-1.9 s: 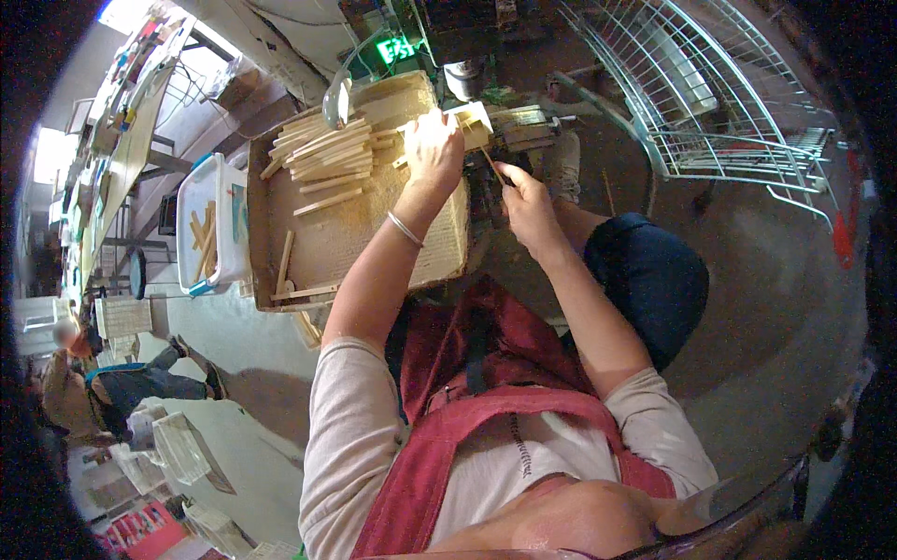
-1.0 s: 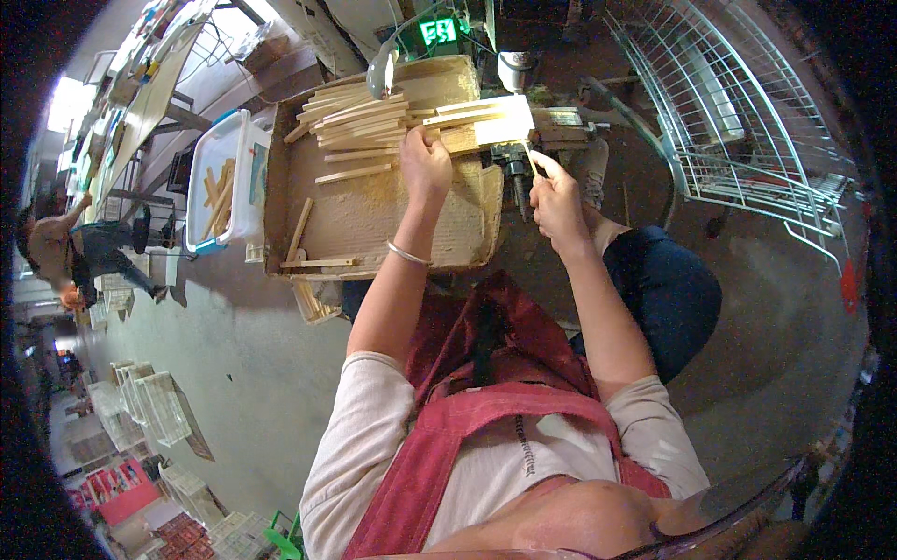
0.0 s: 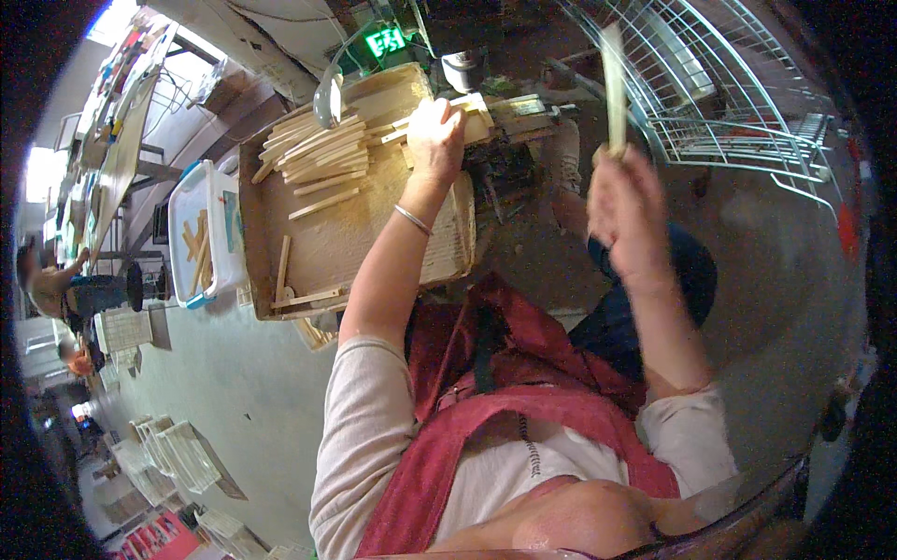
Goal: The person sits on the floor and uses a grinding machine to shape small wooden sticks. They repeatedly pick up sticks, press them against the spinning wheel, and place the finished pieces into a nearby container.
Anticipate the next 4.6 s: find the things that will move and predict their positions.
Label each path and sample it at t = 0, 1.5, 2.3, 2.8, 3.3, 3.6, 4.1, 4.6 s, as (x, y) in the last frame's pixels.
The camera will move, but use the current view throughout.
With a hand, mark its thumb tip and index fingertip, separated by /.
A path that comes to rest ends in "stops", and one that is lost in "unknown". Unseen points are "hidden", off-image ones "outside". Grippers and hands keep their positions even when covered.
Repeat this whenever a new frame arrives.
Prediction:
thin wooden stick: (615, 95) hidden (660, 52) (618, 57) (584, 52) (592, 54) (618, 86) (631, 40)
metal machine feed lever: hidden hidden (611, 49) (586, 66) (566, 63) (572, 67) hidden hidden
left hand: (462, 120)/(459, 123) (462, 118)/(461, 121) (462, 119)/(463, 120) (462, 119)/(461, 120) (461, 121)/(462, 122) (464, 119)/(464, 120) (462, 126)/(457, 126) (432, 141)/(426, 128)
right hand: (600, 148)/(604, 168) outside/(656, 23) (637, 53)/(631, 86) (600, 72)/(590, 78) (566, 58)/(564, 65) (579, 64)/(574, 72) outside (596, 47)/(571, 54)

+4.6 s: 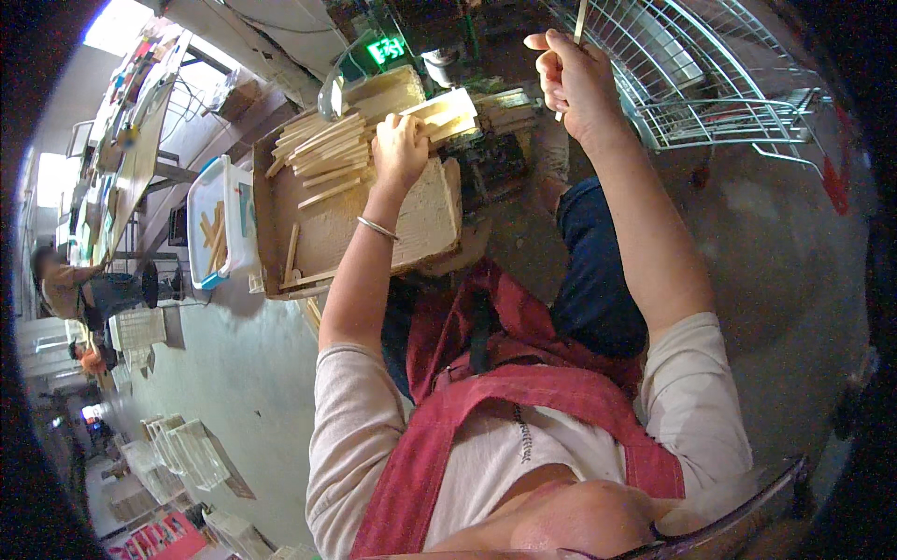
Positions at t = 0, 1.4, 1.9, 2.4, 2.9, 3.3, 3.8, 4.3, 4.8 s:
thin wooden stick: (580, 25) (557, 32) (474, 165) (467, 148) (392, 162) (424, 177) (442, 179) (445, 176) (449, 182)
bunch of wooden slats: hidden hidden hidden (309, 203) (422, 258) (454, 265) (465, 266) stops
left hand: (425, 136)/(419, 125) (329, 155)/(330, 143) (328, 174)/(315, 157) (327, 207)/(309, 204) (405, 247)/(432, 229) (437, 251)/(466, 243) (457, 251)/(478, 245) (445, 254)/(475, 246) (460, 254)/(479, 247)
right hand: (549, 35)/(529, 45) (559, 57)/(543, 54) (484, 192)/(480, 197) (473, 166)/(470, 175) (414, 198)/(425, 211) (437, 216)/(446, 225) (446, 218)/(459, 223) (452, 212)/(463, 225) (453, 217)/(468, 225)

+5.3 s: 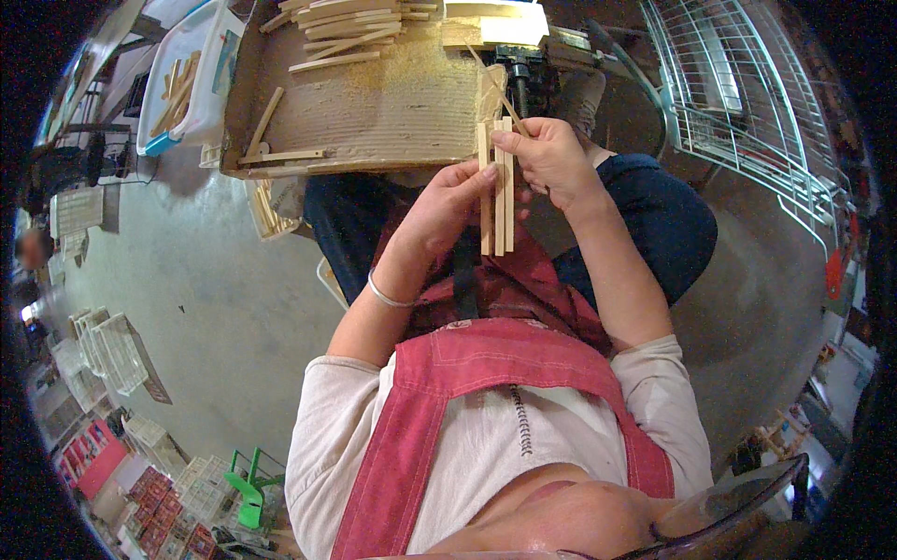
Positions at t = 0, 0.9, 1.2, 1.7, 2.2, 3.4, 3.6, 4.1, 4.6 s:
thin wooden stick: (499, 92) (504, 92) (505, 92) (510, 87) (539, 79) (545, 74) (540, 71) (529, 57) (534, 70)
bunch of wooden slats: (496, 186) (496, 184) (498, 184) (501, 174) (471, 121) (466, 41) (480, 24) (479, 13) (480, 11)
left hand: (494, 166)/(514, 177) (494, 169)/(506, 180) (496, 168)/(509, 179) (502, 162)/(515, 170) (476, 155)/(485, 164) (453, 50)/(442, 52) (475, 27)/(471, 26) (500, 28)/(488, 3) (493, 15)/outside
right hand: (496, 132)/(500, 148) (500, 130)/(508, 145) (500, 130)/(507, 146) (500, 124)/(502, 137) (537, 105)/(536, 93) (548, 95)/(543, 79) (547, 91)/(541, 75) (539, 91)/(535, 80) (539, 90)/(535, 77)

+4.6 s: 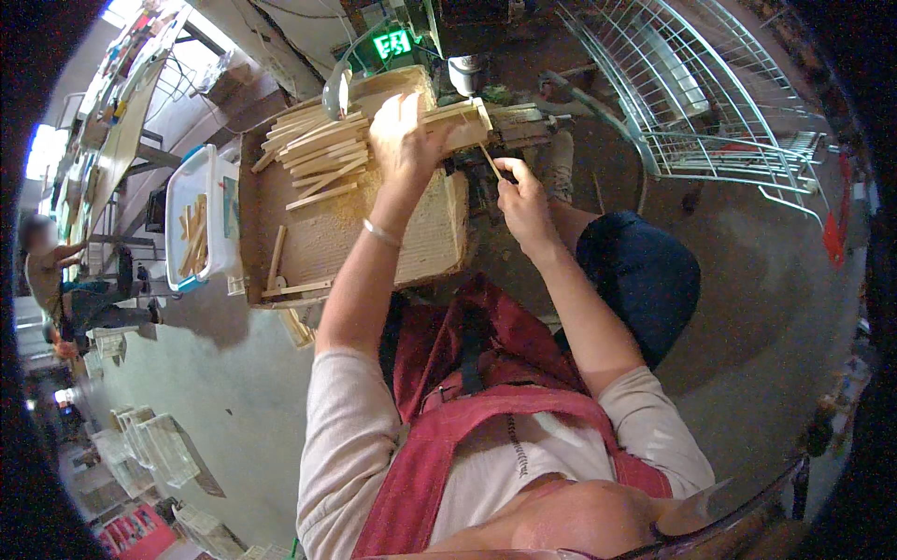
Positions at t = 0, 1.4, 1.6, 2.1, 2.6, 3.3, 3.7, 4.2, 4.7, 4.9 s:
thin wooden stick: (492, 162) (519, 174) (617, 139) hidden hidden hidden hidden hidden (677, 66) (659, 74)
metal machine feed lever: hidden hidden hidden hidden hidden hidden hidden hidden (628, 62) (608, 68)
left hand: (441, 121)/(422, 101) (463, 121)/(456, 121) stops
right hand: (501, 180)/(495, 168) (535, 223)/(529, 211) (613, 199)/(604, 202) outside/(631, 12) outside outside outside outside (643, 52)/(633, 65) (629, 72)/(615, 76)

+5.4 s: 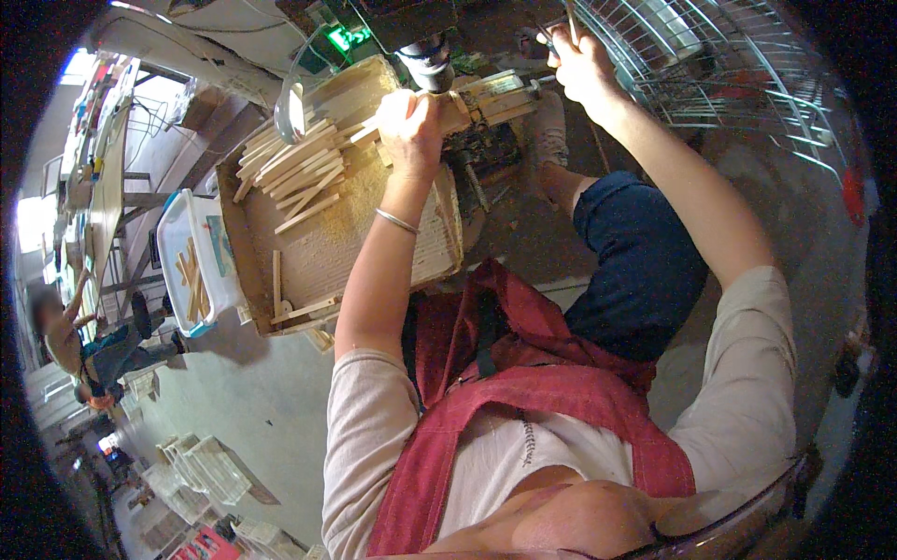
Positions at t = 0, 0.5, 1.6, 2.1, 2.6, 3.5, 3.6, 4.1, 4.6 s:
thin wooden stick: (572, 22) (592, 20) (468, 142) (480, 145) (458, 145) (418, 197) (393, 228) (380, 175) (444, 154)
bunch of wooden slats: (397, 119) (398, 117) (396, 121) (339, 159) (314, 248) (345, 274) (373, 279) (387, 229) (373, 225)
left hand: (432, 107)/(429, 113) (433, 106)/(432, 110) (370, 125)/(366, 130) (322, 169)/(300, 176) (312, 264)/(286, 271) (335, 285)/(309, 287) (348, 285)/(327, 281) (407, 273)/(409, 256) (381, 274)/(385, 264)
right hand: (550, 32)/(544, 42) (566, 32)/(554, 47) (476, 156)/(467, 163) (480, 165)/(473, 172) (457, 164)/(457, 174) (416, 221)/(415, 216) (393, 267)/(386, 244) (381, 228)/(395, 241) (447, 177)/(441, 146)

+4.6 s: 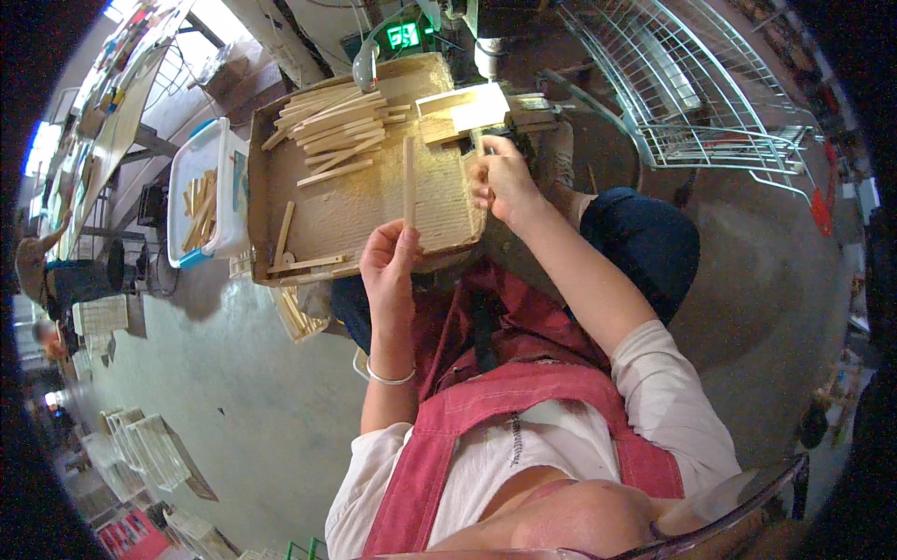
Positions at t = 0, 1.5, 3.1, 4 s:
thin wooden stick: (478, 144) (496, 128) (524, 145) hidden
bunch of wooden slats: (409, 183) (439, 106) stops
left hand: (407, 229)/(410, 224) (468, 105)/(453, 94) (473, 105)/(470, 105) (473, 107)/(472, 108)
right hand: (478, 162)/(475, 138) (516, 159)/(503, 142) (539, 180)/(529, 164) outside

